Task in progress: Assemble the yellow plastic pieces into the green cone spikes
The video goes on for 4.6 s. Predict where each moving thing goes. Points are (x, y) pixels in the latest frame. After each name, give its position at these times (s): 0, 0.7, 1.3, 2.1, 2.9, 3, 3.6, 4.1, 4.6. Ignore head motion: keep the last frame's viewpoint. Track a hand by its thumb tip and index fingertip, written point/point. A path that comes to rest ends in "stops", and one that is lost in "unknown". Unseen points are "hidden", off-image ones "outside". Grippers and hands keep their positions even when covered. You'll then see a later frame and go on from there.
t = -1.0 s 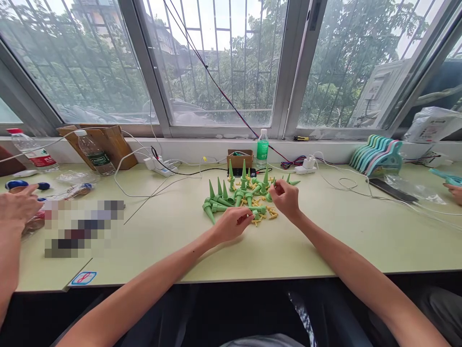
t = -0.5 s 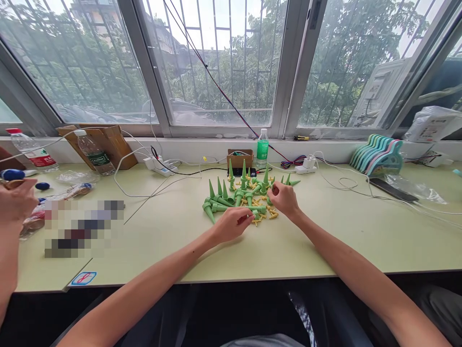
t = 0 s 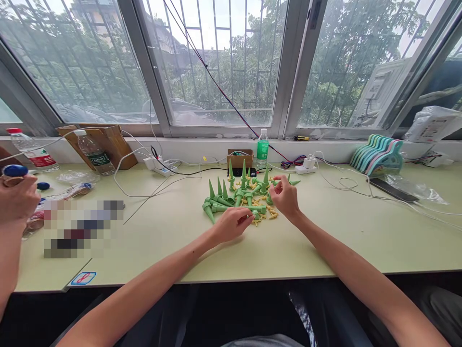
green cone spike: (258, 209) hidden hidden hidden (249, 206) (247, 203) (243, 200) (243, 201) (244, 207)
left hand: (253, 217)/(251, 223) (251, 219)/(250, 212) (250, 219)/(251, 214) (248, 212)/(249, 205) (247, 208)/(248, 205) (246, 207)/(246, 204) (246, 204)/(241, 203) (247, 203)/(241, 201) (249, 205)/(244, 196)
right hand: (272, 186)/(272, 182) (256, 207)/(254, 206) (257, 207)/(254, 208) (255, 200)/(253, 203) (259, 193)/(256, 198) (261, 191)/(258, 196) (263, 206)/(257, 201) (264, 209)/(258, 204) (262, 208)/(258, 206)

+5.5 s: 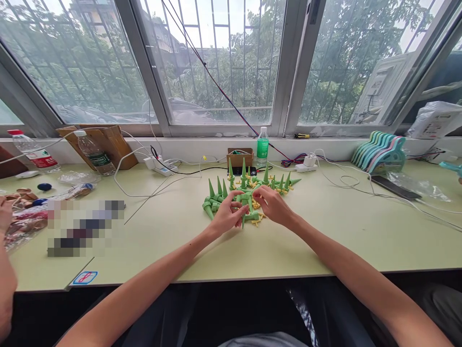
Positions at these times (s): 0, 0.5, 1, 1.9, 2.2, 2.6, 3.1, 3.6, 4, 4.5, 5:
right hand: (257, 197)/(254, 200) (253, 200)/(249, 203) (251, 201)/(250, 201) (250, 204)/(249, 203) stops

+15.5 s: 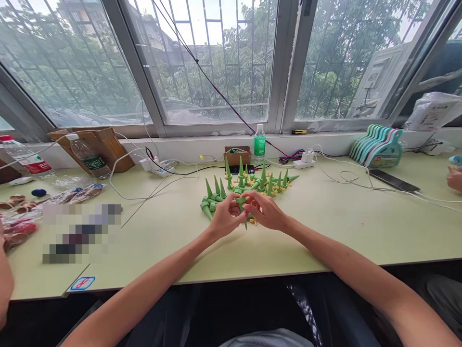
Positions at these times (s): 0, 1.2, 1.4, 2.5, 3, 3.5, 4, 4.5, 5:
green cone spike: (243, 209) (246, 209) (246, 209) (251, 206) (252, 207) stops
left hand: (248, 211)/(243, 202) (246, 218)/(248, 203) (248, 216)/(247, 203) (247, 204)/(241, 198) (244, 202)/(244, 210) (243, 207)/(247, 207) (244, 200)/(242, 205) (244, 198)/(244, 211) (245, 202)/(246, 212)
right hand: (245, 206)/(241, 200) (242, 210)/(242, 202) (243, 209)/(242, 201) (249, 197)/(247, 193) (250, 196)/(248, 194) (249, 197)/(251, 203) (249, 196)/(250, 193) (248, 200)/(246, 193) (248, 199)/(246, 197)

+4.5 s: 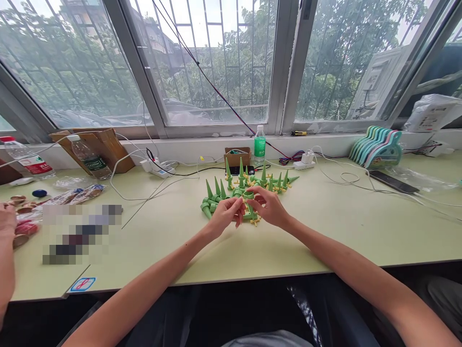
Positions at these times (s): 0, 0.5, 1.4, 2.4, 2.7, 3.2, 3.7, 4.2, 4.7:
green cone spike: (250, 207) (252, 210) (253, 212) (254, 212) (254, 214) (254, 214) (251, 209) (249, 212) (246, 216)
left hand: (244, 199)/(244, 212) (245, 203)/(246, 213) (247, 204)/(246, 208) (245, 202)/(244, 214) (247, 205)/(244, 215) (247, 208)/(245, 211) (244, 200)/(240, 212) stops
right hand: (248, 200)/(246, 194) (249, 200)/(247, 198) (249, 196)/(252, 202) (249, 201)/(247, 199) (249, 199)/(249, 204) (249, 198)/(252, 205) (249, 198)/(248, 196) stops

